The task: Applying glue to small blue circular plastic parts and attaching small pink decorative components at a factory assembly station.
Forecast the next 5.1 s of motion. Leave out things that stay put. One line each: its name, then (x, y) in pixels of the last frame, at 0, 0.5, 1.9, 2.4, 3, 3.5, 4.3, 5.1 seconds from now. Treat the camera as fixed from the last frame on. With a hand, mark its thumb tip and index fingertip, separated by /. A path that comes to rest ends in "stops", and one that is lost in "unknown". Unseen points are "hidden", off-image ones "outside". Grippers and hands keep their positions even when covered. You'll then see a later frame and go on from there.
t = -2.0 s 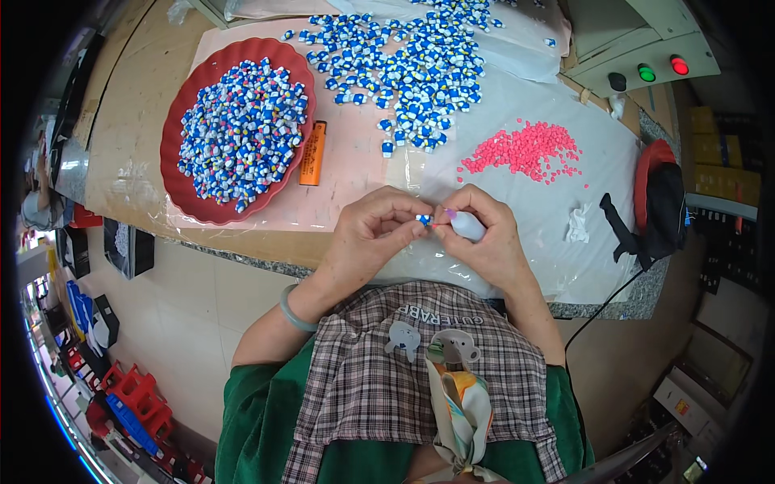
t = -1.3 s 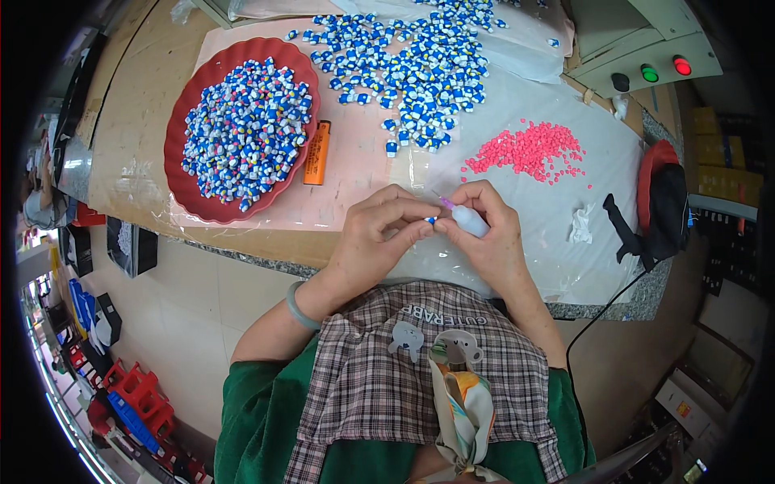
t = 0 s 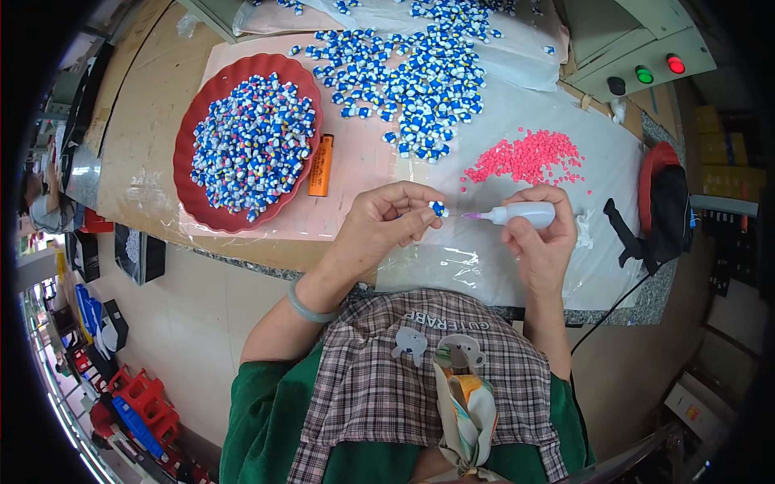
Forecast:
small glue bottle with purple nozzle: (523, 215) (522, 232) (518, 203) (478, 198) (500, 212) (491, 223) (490, 215) (501, 217)
blue and white plastic part: hidden (408, 228) (393, 226) (391, 233) (400, 231) (406, 231) (418, 232) hidden
blue and white plastic part: (438, 209) (441, 219) (429, 214) (426, 223) (436, 219) (442, 225) (448, 225) hidden
left hand: (431, 216)/(440, 201) (437, 231)/(441, 213) (423, 224)/(425, 209) (420, 234)/(423, 218) (430, 230)/(434, 213) (437, 233)/(444, 217) (444, 233)/(446, 217) (405, 152)/(396, 139)
right hand: (511, 219)/(520, 193) (523, 232)/(541, 187) (502, 209)/(515, 190) (469, 197)/(472, 182) (465, 216)/(473, 208) (453, 225)/(465, 219) (455, 227)/(467, 207) (478, 217)/(475, 215)

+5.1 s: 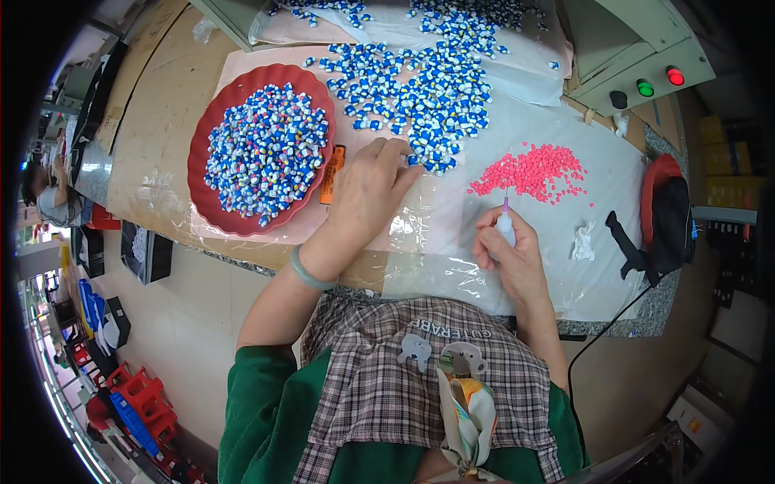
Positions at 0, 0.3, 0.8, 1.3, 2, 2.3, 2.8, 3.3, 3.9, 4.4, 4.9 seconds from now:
small glue bottle with purple nozzle: (505, 229) (501, 232) (509, 229) (537, 230) (522, 246) (519, 246) (538, 218) (493, 205) (521, 223) (533, 231) (528, 230)
blue and white plastic part: hidden hidden hidden (429, 221) (428, 226) (427, 226) (423, 225) (419, 231) (416, 234) (419, 235) (422, 236)
blue and white plastic part: (413, 161) (410, 179) (438, 215) (452, 227) (455, 232) (454, 232) (450, 229) (444, 235) (440, 239) (443, 239) (447, 238)
left hand: (414, 164)/(405, 152) (418, 182)/(408, 172) (431, 209)/(449, 204) (444, 227)/(454, 218) (448, 236)/(453, 224) (448, 237)/(453, 224) (442, 232)/(452, 218) (436, 239)/(446, 227) (433, 244)/(442, 234) unknown
right hand: (482, 228)/(480, 226) (477, 233)/(477, 228) (508, 228)/(506, 213) (538, 224)/(548, 193) (513, 243)/(538, 201) (504, 246)/(534, 205) (524, 223)/(535, 200) (484, 205)/(487, 189) (510, 221)/(519, 214) (522, 230)/(522, 216) (518, 230)/(523, 220)

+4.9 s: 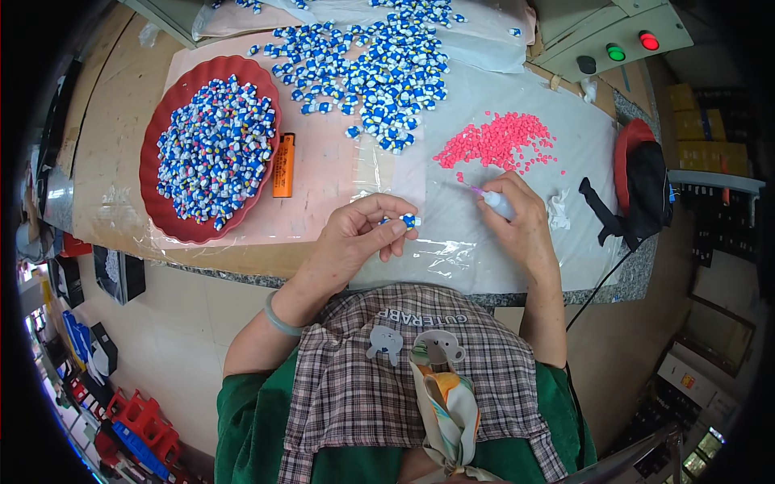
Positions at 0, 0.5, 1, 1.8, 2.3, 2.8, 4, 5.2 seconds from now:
small glue bottle with purple nozzle: (498, 203) (472, 222) (462, 220) (492, 208) (495, 212) (511, 207) (501, 226) (515, 203)
blue and white plastic part: (352, 132) (352, 132) (352, 132) (352, 132) (367, 152) (418, 210) (419, 214) (411, 213)
left hand: (402, 224)/(413, 213) (420, 230)/(424, 215) (419, 230)/(428, 213) (268, 143)/(274, 123) (361, 158)/(365, 145) (407, 214)/(420, 203) (413, 225)/(419, 204) (407, 222)/(411, 204)
right hand: (487, 204)/(491, 193) (440, 226)/(451, 214) (431, 225)/(443, 210) (462, 207)/(470, 200) (468, 211)/(478, 199) (496, 211)/(511, 183) (487, 232)/(515, 184) (509, 203)/(519, 175)

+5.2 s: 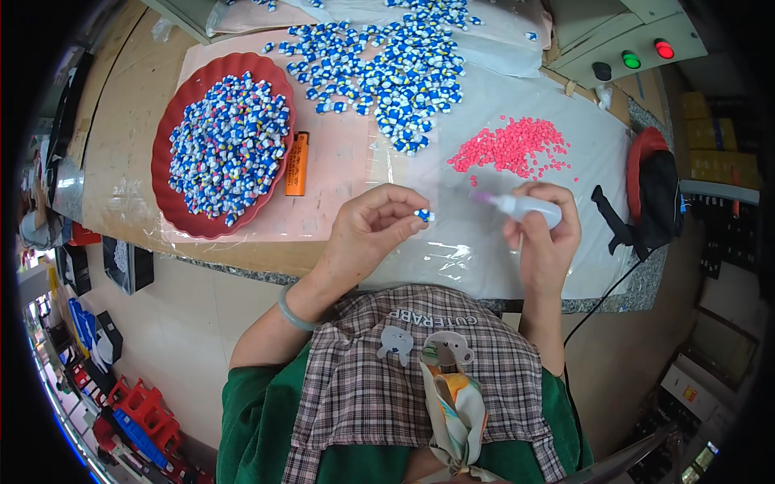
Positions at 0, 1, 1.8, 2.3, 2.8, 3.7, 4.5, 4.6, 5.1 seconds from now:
small glue bottle with purple nozzle: (528, 209) (482, 186) (483, 193) (501, 188) (484, 193) (503, 195) (504, 205) (500, 213) (479, 232)
blue and white plastic part: (424, 215) (421, 221) (411, 215) (420, 217) (417, 217) (421, 218) (434, 219) (440, 216) (448, 220)
left hand: (419, 224)/(423, 206) (416, 228)/(422, 212) (406, 224)/(412, 206) (417, 223)/(421, 205) (413, 224)/(418, 207) (417, 224)/(421, 208) (431, 227)/(437, 206) (436, 224)/(444, 201) (446, 230)/(455, 208)
right hand: (522, 209)/(533, 181) (476, 186)/(483, 175) (480, 193)/(482, 180) (482, 186)/(488, 179) (472, 190)/(476, 179) (473, 197)/(473, 191) (471, 206)/(472, 197) (464, 208)/(467, 200) (465, 210)/(465, 193)

